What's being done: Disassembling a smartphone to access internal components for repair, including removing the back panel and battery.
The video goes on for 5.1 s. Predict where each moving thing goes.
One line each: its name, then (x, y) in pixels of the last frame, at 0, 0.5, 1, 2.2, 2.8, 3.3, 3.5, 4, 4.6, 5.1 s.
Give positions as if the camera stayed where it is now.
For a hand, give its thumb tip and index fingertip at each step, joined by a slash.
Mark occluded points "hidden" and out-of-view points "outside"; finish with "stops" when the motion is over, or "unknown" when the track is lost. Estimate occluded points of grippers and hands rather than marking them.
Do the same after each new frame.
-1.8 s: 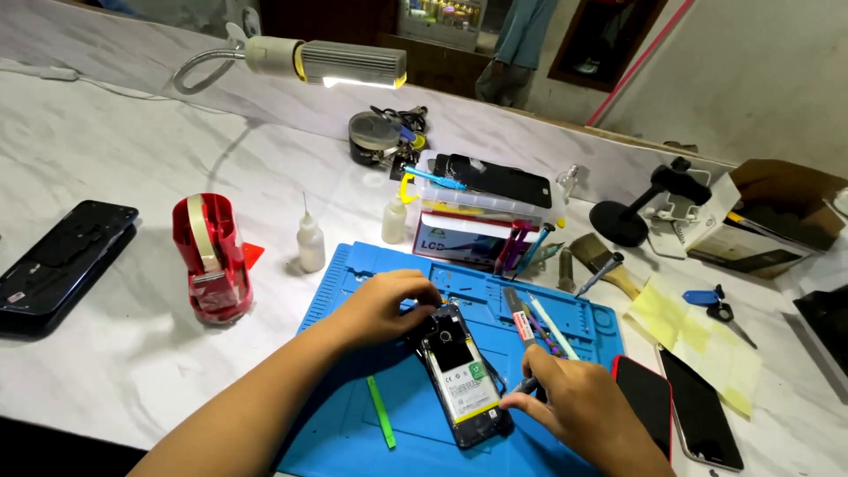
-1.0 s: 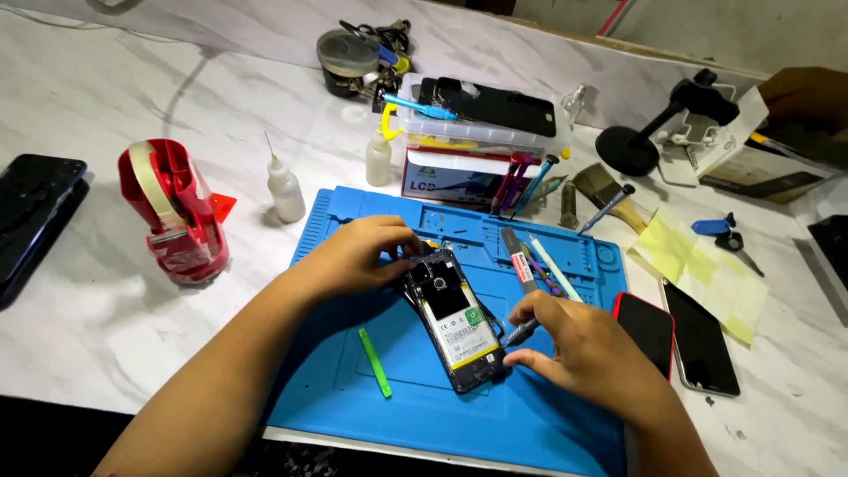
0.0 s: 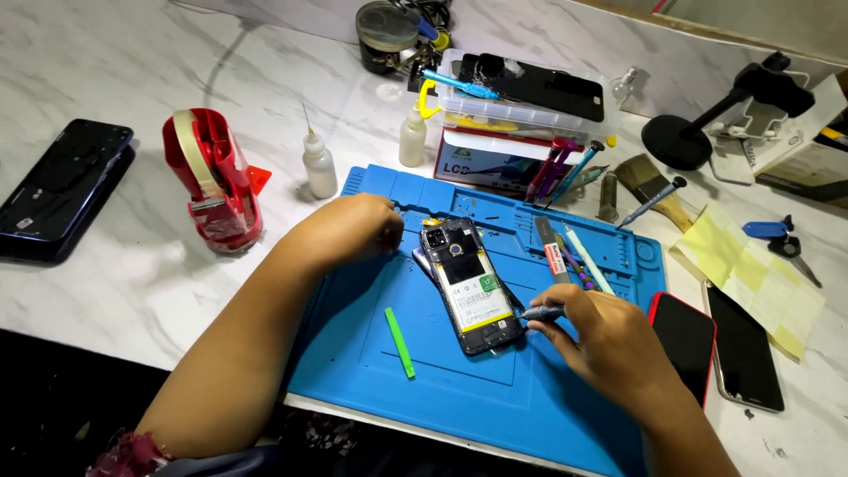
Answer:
dark gray precision screwdriver: (545, 313) (552, 306) (552, 303) (544, 315) (538, 324) (527, 327) (521, 328) (552, 314) (548, 320) (544, 319)
left hand: (385, 248)/(390, 250) (365, 281)/(371, 276) (393, 276)/(387, 278) (480, 315)/(502, 277) (479, 324)/(497, 270) (479, 322)/(496, 276) (480, 326)/(498, 285) (465, 289)/(471, 258) (460, 277)/(459, 252) (458, 277)/(458, 253)
right hand: (534, 328)/(545, 300) (536, 325)/(560, 294) (534, 320)/(557, 292) (519, 335)/(565, 313) (514, 340)/(556, 322) (507, 341)/(541, 327) (506, 340)/(535, 328) (535, 334)/(558, 298) (531, 336)/(548, 300) (530, 336)/(544, 299)

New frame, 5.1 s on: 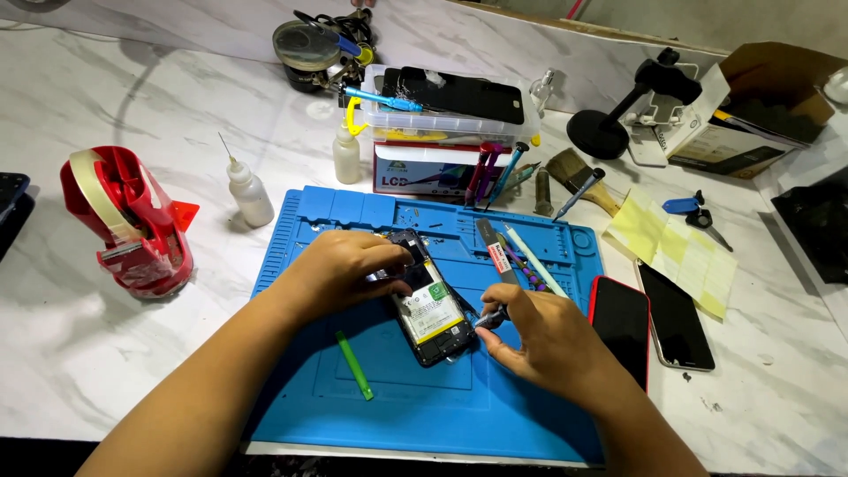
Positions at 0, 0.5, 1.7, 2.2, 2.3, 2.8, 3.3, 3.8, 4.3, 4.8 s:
opened smartphone with exposed battery: (424, 298) (424, 299) (417, 301) (424, 308) (423, 307) (419, 309) (419, 314) (416, 360) (401, 366) (401, 366)
dark blue phone back panel: hidden hidden (430, 298) (430, 298) (430, 298) (430, 298) (430, 298) (430, 298) (424, 298) (425, 278)
dark gray precision screwdriver: (492, 319) (483, 325) (490, 318) (488, 317) (487, 323) (492, 310) (487, 310) (514, 285) hidden hidden
left hand: (405, 289)/(402, 265) (406, 288)/(402, 266) (339, 231)/(372, 209) (400, 332)/(435, 268) (405, 352)/(439, 271) (409, 368)/(427, 275) (409, 373)/(412, 284) (414, 402)/(415, 318) (384, 266)/(388, 246) (387, 243)/(396, 198)
right hand: (481, 337)/(488, 300) (481, 339)/(471, 309) (472, 338)/(490, 307) (478, 339)/(478, 301) (485, 339)/(474, 303) (472, 330)/(487, 306) (470, 318)/(477, 295) (519, 291)/(518, 267) (480, 325)/(480, 311) (485, 302)/(478, 297)

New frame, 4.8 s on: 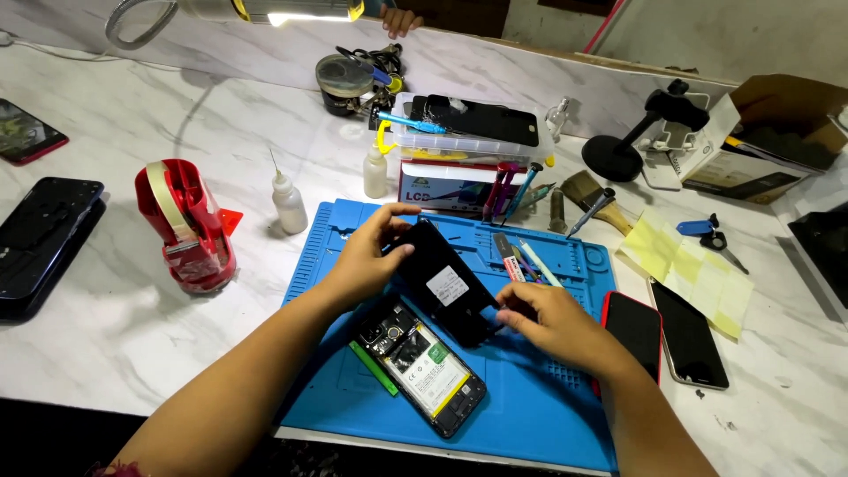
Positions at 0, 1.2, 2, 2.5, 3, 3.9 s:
dark blue phone back panel: (447, 282) (470, 236) (499, 260) (484, 276) (509, 271) (543, 283)
left hand: (412, 251)/(421, 211) (423, 241)/(430, 237) (454, 297)/(459, 304) (440, 265)/(444, 253) (393, 215)/(394, 212) (377, 202)/(379, 209)
right hand: (502, 310)/(495, 305) (549, 257)/(565, 224) (535, 273)/(527, 263) (533, 273)/(524, 268) (564, 268)/(552, 258) (592, 260)/(591, 256)

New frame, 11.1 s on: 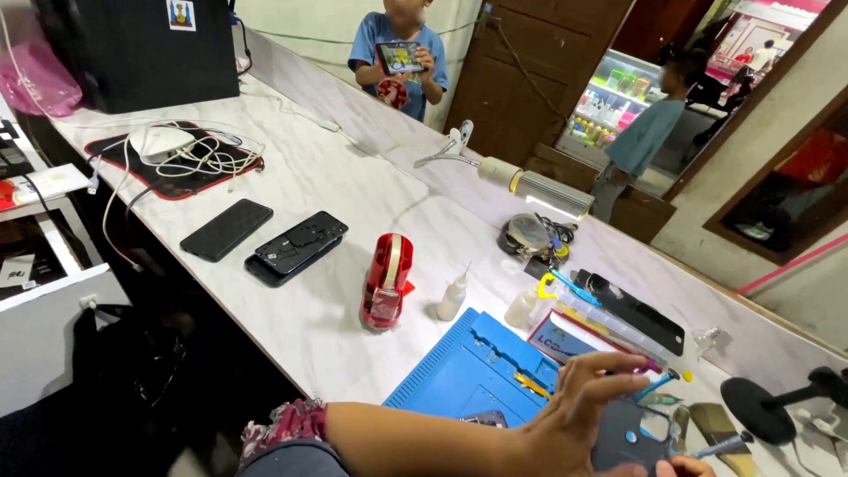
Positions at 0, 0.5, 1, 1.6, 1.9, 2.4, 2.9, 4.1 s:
dark blue phone back panel: (631, 441) (621, 465) (623, 461) (621, 436) (623, 454) (614, 443) (622, 442) (607, 430)
left hand: (635, 471)/(639, 379) (612, 412)/(624, 396) (612, 407)/(618, 403) (584, 366)/(592, 369) (591, 375)/(596, 380) (613, 404)/(624, 389) (594, 384)/(610, 374) (591, 376)/(596, 384)

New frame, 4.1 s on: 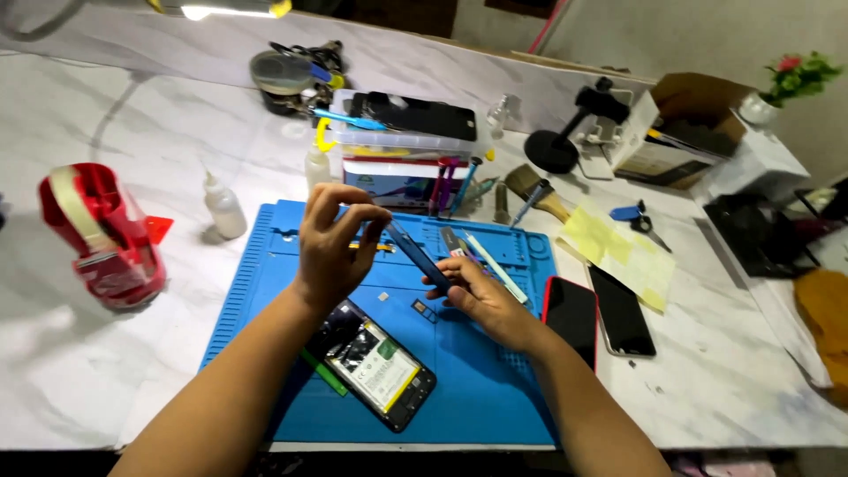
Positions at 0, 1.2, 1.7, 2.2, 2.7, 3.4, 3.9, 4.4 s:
dark blue phone back panel: (416, 256) (381, 256) (355, 246) (376, 262) (387, 277) (412, 289) (413, 284) (426, 277)
pale yellow folded paper: (619, 253) (632, 258) (657, 255) stops
left hand: (379, 214)/(385, 220) (317, 187)/(324, 190) (303, 171)/(311, 174) (340, 185)/(344, 188) (358, 191)/(362, 193) (374, 207)/(377, 207) (376, 210)/(378, 205) (366, 196)/(373, 205)
right hand: (448, 288)/(430, 271) (574, 228)/(580, 223) (611, 248)/(605, 250) (549, 232)/(557, 208) (559, 306)/(562, 260) (432, 313)/(430, 244) (432, 322)/(425, 251) (464, 297)/(429, 272)

